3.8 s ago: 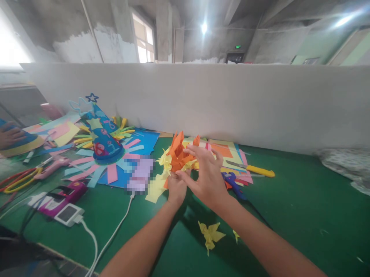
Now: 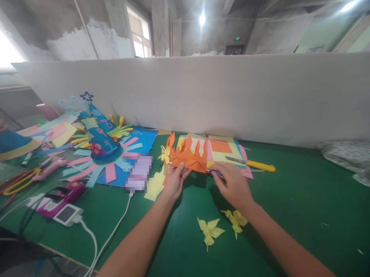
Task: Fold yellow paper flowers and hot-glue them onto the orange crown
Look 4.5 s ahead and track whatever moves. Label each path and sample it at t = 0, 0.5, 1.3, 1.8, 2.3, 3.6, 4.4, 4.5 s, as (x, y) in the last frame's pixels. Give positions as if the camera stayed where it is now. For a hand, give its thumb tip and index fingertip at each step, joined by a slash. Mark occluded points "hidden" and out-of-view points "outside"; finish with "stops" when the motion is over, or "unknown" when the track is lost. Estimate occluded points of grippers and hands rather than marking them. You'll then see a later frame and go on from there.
blue hot glue gun: (220, 175) (230, 177) (215, 167) (210, 168) (212, 169) (212, 172) (213, 175) (217, 175)
right hand: (214, 172)/(210, 168) (235, 186)/(232, 183) (212, 175)/(212, 183) (207, 177)/(207, 181) (210, 177)/(208, 178) (210, 182)/(212, 189) (211, 182)/(210, 181) (214, 183)/(213, 182)

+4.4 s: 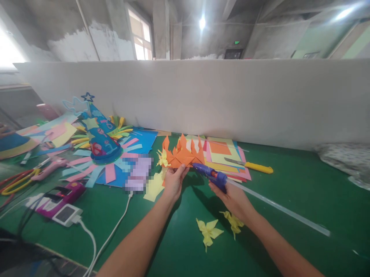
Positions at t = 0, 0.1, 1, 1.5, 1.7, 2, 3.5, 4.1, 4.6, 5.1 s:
blue hot glue gun: (213, 175) (216, 176) (229, 177) stops
yellow folded paper flower: (208, 232) (208, 232) (208, 232) (207, 232) (207, 233) (206, 235) (184, 157) stops
left hand: (185, 164)/(182, 159) (185, 164)/(182, 160) (184, 164)/(181, 163) (187, 165)/(182, 163) (187, 165)/(182, 163) (187, 165)/(182, 162) (189, 166)/(184, 159) (189, 166)/(185, 158) (190, 166)/(187, 160) (189, 167)/(184, 169)
right hand: (211, 183)/(209, 182) (213, 184)/(212, 183) (232, 181)/(237, 186) (211, 227)/(212, 236) (210, 227)/(212, 239) (213, 233)/(213, 240) (188, 166)/(186, 166) stops

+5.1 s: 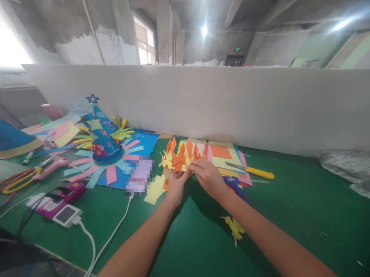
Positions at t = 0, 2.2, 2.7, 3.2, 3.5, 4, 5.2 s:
orange paper crown: (185, 156) (179, 160) (179, 160) (179, 161) (179, 160) (179, 159) (188, 158)
left hand: (191, 170)/(186, 172) (193, 173)/(188, 174) (192, 173)/(188, 173) (192, 173)/(187, 173) (192, 175)/(187, 173) (191, 175)/(186, 174) (183, 164)/(177, 160)
right hand: (192, 169)/(186, 168) (174, 161)/(175, 148) (176, 166)/(172, 144) (177, 165)/(172, 147) (177, 164)/(172, 149) (178, 164)/(172, 149) (207, 157)/(203, 146)

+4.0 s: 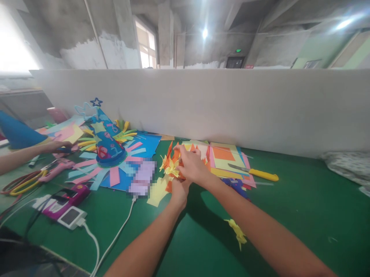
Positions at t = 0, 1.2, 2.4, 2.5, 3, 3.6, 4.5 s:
orange paper crown: (182, 162) (190, 160) (191, 161) (191, 161) (192, 157) (189, 158) (186, 158)
yellow folded paper flower: hidden (187, 165) (184, 166) (184, 166) (182, 161) (175, 159) (168, 159)
left hand: (194, 177)/(188, 176) (186, 167)/(180, 162) (183, 166)/(181, 163) (183, 166)/(180, 162) (183, 167)/(182, 165) (193, 172)/(190, 162) (188, 169)/(182, 161)
right hand: (181, 166)/(175, 151) (210, 160)/(206, 148) (207, 179)/(202, 164) (207, 178)/(201, 164) (206, 173)/(202, 159) (200, 174)/(201, 158) (245, 195)/(241, 190)

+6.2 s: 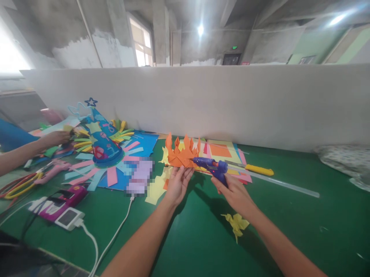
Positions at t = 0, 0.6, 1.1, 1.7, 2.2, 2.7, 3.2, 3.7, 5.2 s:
blue hot glue gun: (213, 167) (210, 171) (212, 173) (229, 162) (247, 176) stops
yellow folded paper flower: (236, 223) (236, 223) (236, 223) (236, 223) (236, 223) (236, 224) (234, 218) (221, 195) (184, 158)
right hand: (213, 178)/(217, 187) (209, 182)/(210, 184) (211, 181)/(209, 176) (229, 172)/(228, 176) (249, 180)/(251, 186) (235, 221)/(237, 220) (235, 225)/(234, 230) (229, 201)/(227, 205) (187, 165)/(182, 162)

